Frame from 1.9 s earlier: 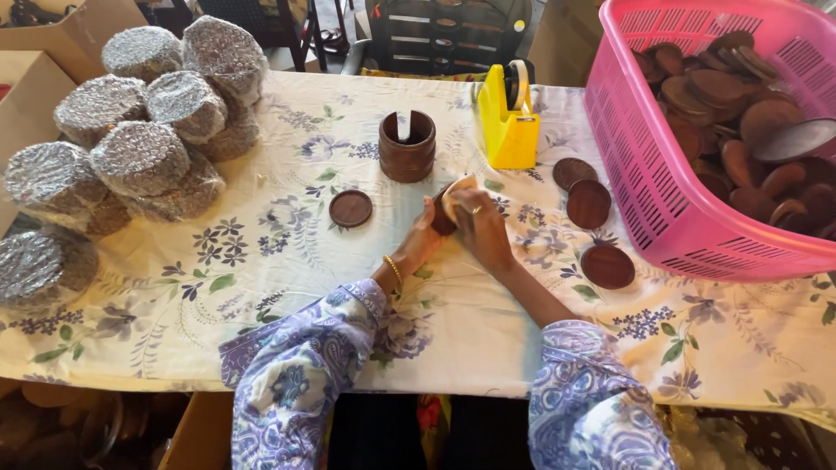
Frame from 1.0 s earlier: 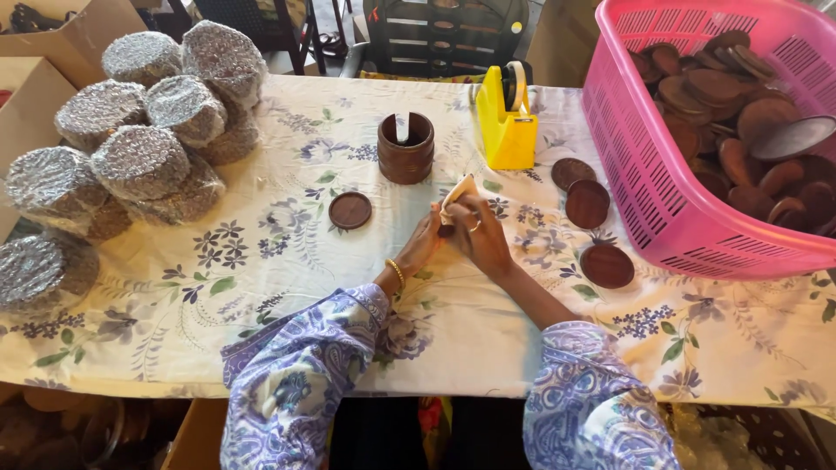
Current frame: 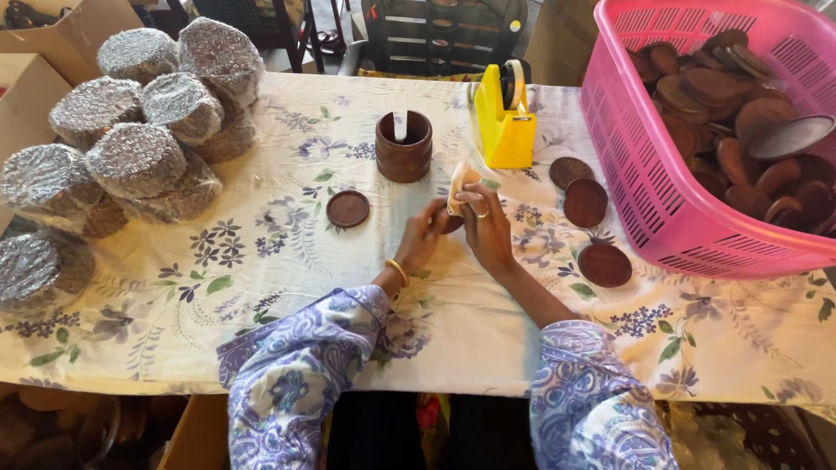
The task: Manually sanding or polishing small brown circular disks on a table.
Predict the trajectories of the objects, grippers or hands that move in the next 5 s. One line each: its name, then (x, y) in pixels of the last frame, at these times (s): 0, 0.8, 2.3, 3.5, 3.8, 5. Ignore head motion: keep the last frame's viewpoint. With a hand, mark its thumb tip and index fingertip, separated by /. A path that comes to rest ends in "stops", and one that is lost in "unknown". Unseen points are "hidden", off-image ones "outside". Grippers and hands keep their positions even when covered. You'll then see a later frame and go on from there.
small brown wooden disk: (449, 219) (445, 206) (451, 201) (436, 199) (438, 206) hidden
folded beige sandpaper: (461, 185) (458, 202) (466, 205) (446, 203) (463, 198) (428, 191)
left hand: (441, 208)/(451, 201) (448, 209)/(449, 195) (446, 213)/(445, 200) (425, 195)/(442, 190) (435, 201)/(431, 181) (400, 196)/(440, 185)
right hand: (463, 205)/(462, 195) (461, 201)/(458, 179) (470, 194)/(461, 189) (448, 212)/(452, 177) (465, 199)/(471, 181) (424, 232)/(414, 201)

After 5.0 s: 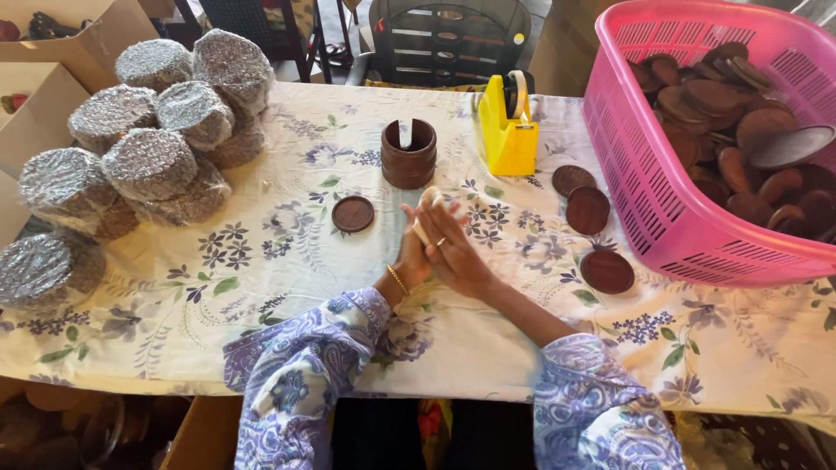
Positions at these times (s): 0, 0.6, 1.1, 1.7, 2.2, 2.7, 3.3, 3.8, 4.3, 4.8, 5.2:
small brown wooden disk: hidden hidden (447, 221) (449, 219) (446, 219) (442, 220) (446, 222) (449, 223) (445, 232) (441, 240) (433, 236)
folded beige sandpaper: (431, 200) (440, 190) (467, 203) (457, 205) (451, 201) (458, 209) (464, 195) (465, 209) (456, 199) (453, 217) (457, 217)
left hand: (404, 204)/(443, 194) (400, 203)/(440, 198) (463, 231)/(459, 227) (450, 230)/(452, 216) (446, 231)/(449, 220) (445, 226)/(448, 204) (454, 236)/(451, 235) (458, 229)/(452, 224) (423, 202)/(447, 207) (432, 208)/(456, 228) (444, 216)/(435, 223)
right hand: (427, 240)/(418, 209) (429, 240)/(423, 204) (463, 210)/(464, 191) (468, 209)/(461, 186) (441, 232)/(434, 205) (453, 220)/(454, 190) (452, 226)/(446, 197) (464, 214)/(466, 183) (441, 237)/(436, 202) (444, 228)/(445, 205) (459, 222)/(465, 211)

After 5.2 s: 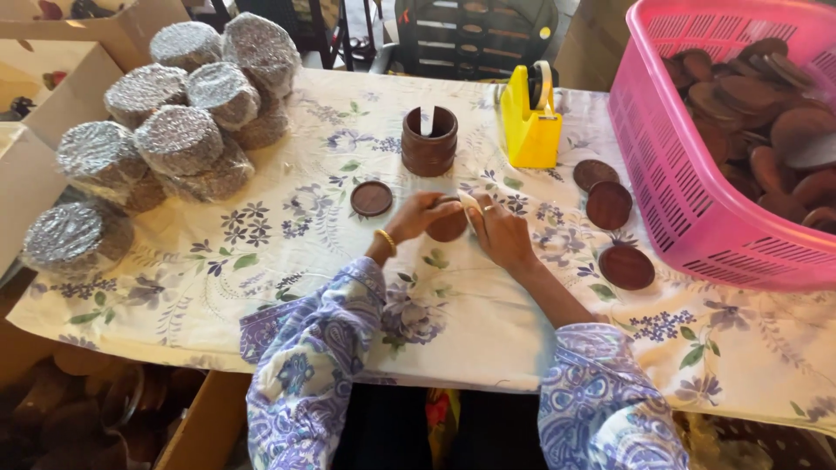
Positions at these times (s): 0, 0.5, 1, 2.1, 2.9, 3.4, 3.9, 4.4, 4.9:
small brown wooden disk: (445, 222) (365, 188) hidden (370, 191) stops
small brown wooden disk: (609, 205) (609, 205) hidden (469, 200) (464, 210) (464, 203) (455, 210) (467, 200) (470, 199)
folded beige sandpaper: (470, 205) (494, 189) (603, 186) (525, 185) (474, 194) (482, 195) (463, 199) (484, 194) (486, 194)
left hand: (457, 203)/(449, 211) (402, 191)/(369, 176) (400, 200)/(383, 164) (459, 201)/(456, 191) (463, 213)/(462, 196) (463, 209)/(458, 195) (461, 214)/(460, 204) (467, 209)/(461, 198) (466, 211)/(461, 198)
right hand: (472, 210)/(478, 199) (492, 198)/(503, 187) (580, 194)/(638, 179) (493, 193)/(530, 166) (484, 202)/(479, 183) (493, 202)/(490, 181) (478, 209)/(475, 179) (489, 208)/(491, 183) (495, 203)/(492, 178)

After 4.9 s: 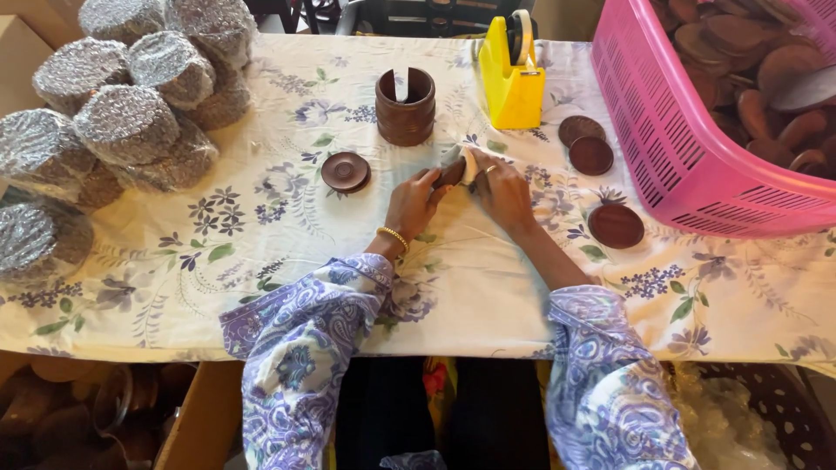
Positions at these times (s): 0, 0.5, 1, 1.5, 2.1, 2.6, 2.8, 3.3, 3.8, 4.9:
folded beige sandpaper: (468, 166) (453, 166) (460, 158) (442, 172) (448, 168) (450, 168) (463, 163) (455, 175) (456, 180) (458, 170)
left hand: (448, 185)/(442, 172) (452, 189)/(446, 183) (444, 179)/(438, 170) (437, 186)/(434, 183) (441, 185)/(441, 179) (443, 186)/(443, 175) (435, 173)/(438, 159) (423, 166)/(437, 154) (430, 171)/(441, 157) (434, 169)/(443, 160)
right hand: (478, 175)/(473, 149) (471, 174)/(462, 149) (478, 177)/(476, 149) (457, 186)/(445, 163) (462, 179)/(457, 149) (463, 179)/(455, 150) (472, 176)/(469, 146) (469, 180)/(445, 159) (459, 187)/(446, 161) (459, 185)/(443, 170)

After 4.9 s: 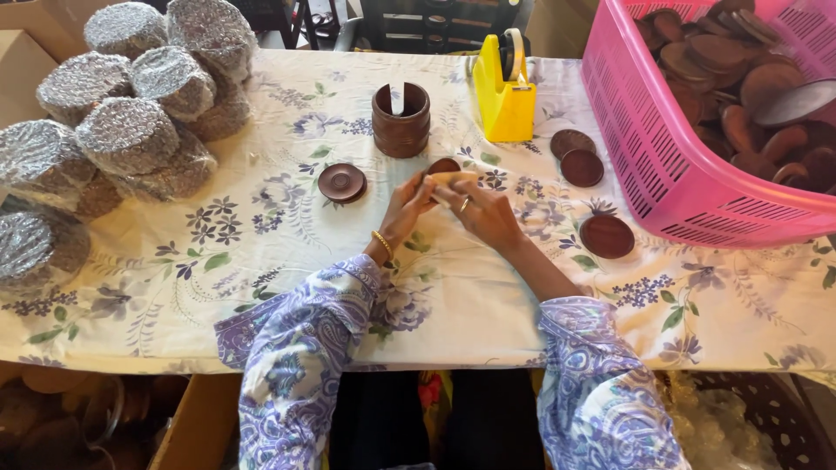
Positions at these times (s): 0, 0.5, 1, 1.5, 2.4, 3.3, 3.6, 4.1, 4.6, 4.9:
small brown wooden disk: (443, 175) (444, 180) (437, 170) (450, 190) (447, 189) (440, 194) stops
folded beige sandpaper: (453, 180) (461, 172) (446, 182) (464, 165) (473, 168) (461, 180) (459, 175) (463, 174) (458, 178) (452, 186)
left hand: (430, 179)/(439, 170) (444, 206)/(442, 167) (435, 198)/(431, 164) (445, 207)/(445, 175) (438, 200)/(443, 180) (444, 200)/(445, 187) (440, 202)/(444, 192) (445, 199)/(445, 183) (439, 206)/(439, 201) (444, 202)/(440, 194)
right hand: (455, 194)/(439, 180) (458, 191)/(458, 170) (453, 196)/(446, 180) (466, 188)/(452, 176) (474, 186)/(456, 157) (457, 197)/(449, 172) (445, 204)/(441, 174) (457, 194)/(451, 176) (443, 205)/(442, 175) (455, 193)/(446, 170)

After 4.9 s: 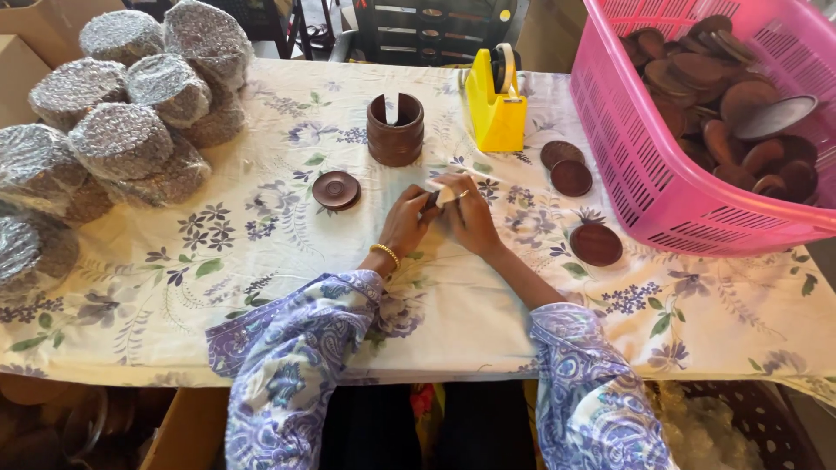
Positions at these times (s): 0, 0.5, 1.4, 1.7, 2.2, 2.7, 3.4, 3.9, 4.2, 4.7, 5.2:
small brown wooden disk: (432, 201) (427, 202) (432, 201) (446, 193) (438, 193) (432, 189) (433, 188) (434, 189) (442, 210) (428, 184) (441, 194)
folded beige sandpaper: (445, 193) (453, 181) (459, 175) (463, 180) (459, 188) (454, 188) (452, 188) (444, 199) (453, 186) (462, 178) (460, 180)
left hand: (437, 209)/(433, 201) (437, 207)/(431, 204) (436, 206)/(433, 198) (434, 202)/(440, 192) (438, 204)/(431, 203) (430, 192)/(431, 185) (425, 186)/(433, 173) (425, 190)/(432, 179) (437, 200)/(443, 189) (410, 181)/(423, 174) (444, 214)/(446, 183)
right hand: (448, 200)/(440, 177) (440, 206)/(436, 176) (450, 201)/(444, 177) (464, 192)/(458, 167) (461, 197)/(460, 177) (456, 195)/(461, 168) (449, 209)/(449, 199) (447, 210)/(445, 190) (451, 203)/(448, 187) (452, 203)/(446, 194) (460, 196)/(454, 176)

